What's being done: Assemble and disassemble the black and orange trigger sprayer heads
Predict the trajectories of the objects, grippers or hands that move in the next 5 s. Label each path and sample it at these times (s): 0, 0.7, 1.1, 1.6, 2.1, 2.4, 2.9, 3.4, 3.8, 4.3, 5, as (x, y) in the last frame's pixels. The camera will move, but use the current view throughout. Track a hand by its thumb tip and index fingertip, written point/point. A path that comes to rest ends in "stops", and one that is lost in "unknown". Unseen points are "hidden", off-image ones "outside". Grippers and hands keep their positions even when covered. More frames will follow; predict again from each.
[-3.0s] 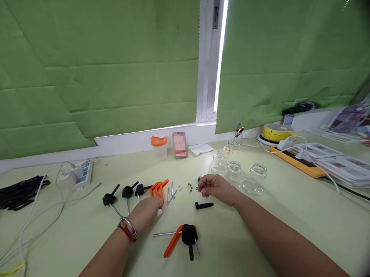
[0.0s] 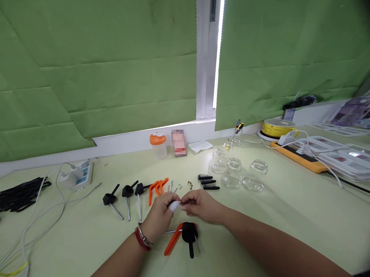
black sprayer head with metal tube: (190, 232) (190, 232) (190, 232) (190, 232) (190, 232) (190, 232) (185, 210) (183, 205) (191, 224) (186, 232) (178, 219)
orange trigger lever: (172, 241) (172, 241) (172, 241) (172, 241) (172, 241) (171, 246) (175, 211) (175, 208) (180, 224) (174, 228) (168, 217)
black plastic piston: (204, 203) (204, 203) (204, 203) (206, 197) (209, 193) stops
small metal spring: (181, 203) (204, 188) hidden hidden hidden hidden hidden hidden hidden hidden hidden
thin metal pin: (198, 245) (198, 245) (198, 245) (198, 245) (198, 245) (198, 245) (192, 223) (190, 211) (191, 213) (177, 198) (179, 198)
left hand: (176, 203)/(181, 206) (176, 204)/(179, 208) (176, 205)/(180, 209) (176, 205)/(180, 209) (185, 232)/(181, 221) (184, 242)/(182, 230) (179, 216)/(179, 213) (180, 213)/(183, 209) (184, 233)/(189, 225) (178, 242)/(181, 235) (171, 226)/(175, 220)
right hand: (183, 209)/(180, 208) (211, 195)/(210, 195) (214, 191)/(211, 192) (211, 200)/(213, 200) (214, 192)/(214, 193) (210, 190)/(212, 193) (194, 222)/(199, 226) (189, 214)/(196, 218) (186, 205)/(192, 207) (183, 203)/(183, 205) (186, 204)/(184, 208)

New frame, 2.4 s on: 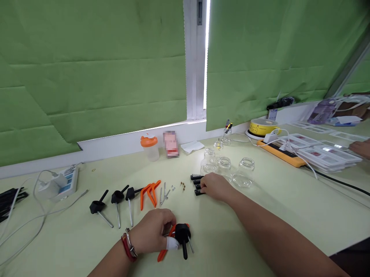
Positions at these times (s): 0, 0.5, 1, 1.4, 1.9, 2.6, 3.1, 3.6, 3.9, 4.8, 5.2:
black sprayer head with metal tube: (183, 234) (177, 212) (175, 207) (183, 226) (179, 235) (170, 222) (170, 220) (172, 222) (174, 224) (187, 183) (181, 190)
orange trigger lever: (164, 251) (167, 214) (167, 211) (172, 227) (166, 232) (159, 221) (160, 220) (162, 220) (162, 222) (146, 196) (141, 214)
thin metal pin: (191, 245) (185, 225) (182, 213) (183, 215) (169, 200) (171, 200) (174, 200) (168, 199) (166, 195) stops
left hand: (177, 245)/(174, 234) (172, 219)/(171, 216) (173, 215)/(175, 211) (177, 236)/(181, 227) (170, 246)/(174, 238) (163, 230)/(167, 224) (163, 227)/(167, 221) (165, 231)/(170, 223) (166, 231)/(167, 226) (147, 192)/(150, 197) (142, 192)/(144, 189)
right hand: (202, 190)/(204, 193) (187, 224)/(191, 227) (182, 216)/(188, 220) (178, 207)/(184, 208) (176, 205)/(176, 208) (178, 206)/(177, 210) (180, 205)/(178, 209) (177, 202)/(173, 205) (179, 211)/(171, 215) (185, 186)/(184, 183) (179, 196)/(178, 190)

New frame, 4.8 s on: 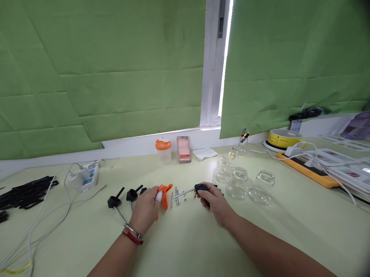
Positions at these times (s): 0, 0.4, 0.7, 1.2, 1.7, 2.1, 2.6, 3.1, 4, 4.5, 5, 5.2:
black sprayer head with metal tube: (201, 189) (195, 196) (188, 209) (91, 187) (108, 191) (119, 193) hidden hidden (134, 188) (134, 188) (132, 190) (140, 186)
black sprayer head with metal tube: (114, 202) (114, 202) (114, 202) (114, 202) (128, 196) (129, 195) (137, 193) hidden hidden hidden hidden hidden
black sprayer head with metal tube: (132, 195) (132, 195) (132, 195) (132, 195) (132, 195) (132, 195) (143, 193) (150, 190) hidden hidden (158, 187) (158, 187)
black sprayer head with metal tube: (143, 192) (143, 192) (143, 192) (143, 192) (143, 192) (143, 192) (150, 195) (158, 188) hidden hidden (168, 188) (168, 188)
orange trigger lever: (160, 197) (154, 214) (155, 209) (155, 209) (155, 209) (155, 209) (155, 209) (163, 205) (176, 209) (182, 207) stops
clear glass bottle: (262, 188) (262, 188) (262, 188) (262, 188) (262, 188) (262, 188) (277, 187) (287, 192) stops
clear glass bottle: (238, 184) (238, 184) (238, 184) (238, 184) (238, 184) (238, 184) (252, 174) (258, 179) stops
clear glass bottle: (223, 171) (223, 171) (223, 171) (223, 171) (223, 171) (226, 167) (229, 163) (237, 166) (236, 170) stops
left hand: (161, 193)/(163, 198) (156, 192)/(157, 190) (186, 224)/(189, 198) (101, 189)/(86, 180) (123, 189)/(118, 188) (126, 187)/(120, 182) (143, 190)/(140, 181) (152, 189)/(147, 179) (176, 197)/(175, 182) (182, 194)/(181, 180) (159, 183)/(154, 174) (144, 184)/(138, 177)
right hand: (199, 192)/(197, 189) (192, 201)/(190, 195) (186, 217)/(182, 210) (187, 225)/(181, 215) (188, 226)/(182, 218) (207, 175)/(206, 170) (223, 169)/(221, 158) (220, 178)/(218, 169) (207, 193)/(204, 180) (210, 192)/(206, 179) unknown

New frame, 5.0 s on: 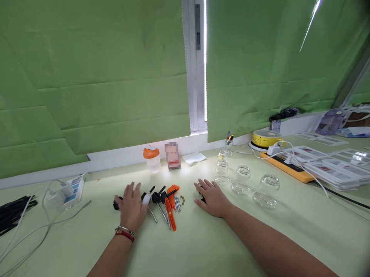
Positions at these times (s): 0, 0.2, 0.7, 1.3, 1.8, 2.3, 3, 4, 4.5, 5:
black sprayer head with metal tube: (117, 204) (126, 198) (127, 201) (128, 205) (123, 207) (122, 206) hidden hidden (137, 200) (137, 200)
black sprayer head with metal tube: hidden hidden hidden (137, 200) (130, 202) (129, 202) hidden hidden (145, 196) (145, 196)
black sprayer head with metal tube: (145, 198) (145, 198) hidden hidden hidden hidden (140, 198) (151, 197) stops
orange trigger lever: (171, 215) (171, 215) (171, 215) (170, 217) (162, 207) (163, 200) (166, 197) (169, 197) hidden hidden
left hand: (146, 194)/(140, 184) (130, 196)/(124, 190) (154, 197)/(154, 186) (158, 201)/(160, 197) (152, 202)/(152, 195) (151, 201)/(152, 196) (143, 194)/(137, 187) (153, 199)/(150, 188) (183, 227)/(184, 204) (184, 230)/(185, 206)

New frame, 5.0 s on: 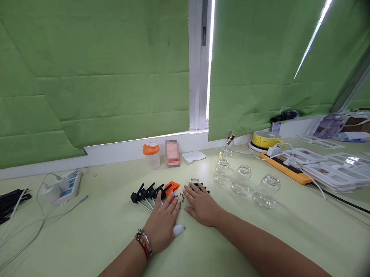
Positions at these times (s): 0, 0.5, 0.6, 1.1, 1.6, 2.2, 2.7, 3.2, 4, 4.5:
left hand: (184, 228)/(185, 204) (184, 226)/(183, 203) (185, 226)/(183, 203) (187, 226)/(187, 202) (188, 226)/(189, 202) (190, 233)/(188, 206) unknown
right hand: (186, 207)/(182, 190) (197, 182)/(192, 180) (197, 181)/(192, 181) (199, 183)/(193, 180) (199, 184)/(193, 179) (199, 184)/(194, 179) (199, 185)/(193, 179) (199, 185)/(193, 180) (223, 222)/(225, 195) unknown

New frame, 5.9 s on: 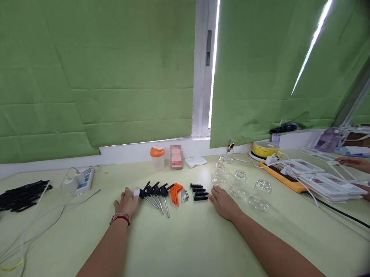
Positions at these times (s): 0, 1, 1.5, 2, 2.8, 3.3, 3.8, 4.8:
black sprayer head with metal tube: (142, 193) (142, 193) (144, 193) (135, 192) (160, 205) (172, 212) (165, 211) (167, 217)
right hand: (209, 194)/(210, 190) (210, 179)/(209, 188) (208, 182)/(208, 189) (188, 198)/(185, 196) (187, 195)/(186, 199) (197, 189)/(196, 191) (200, 204)/(198, 202) (192, 204)/(193, 207)

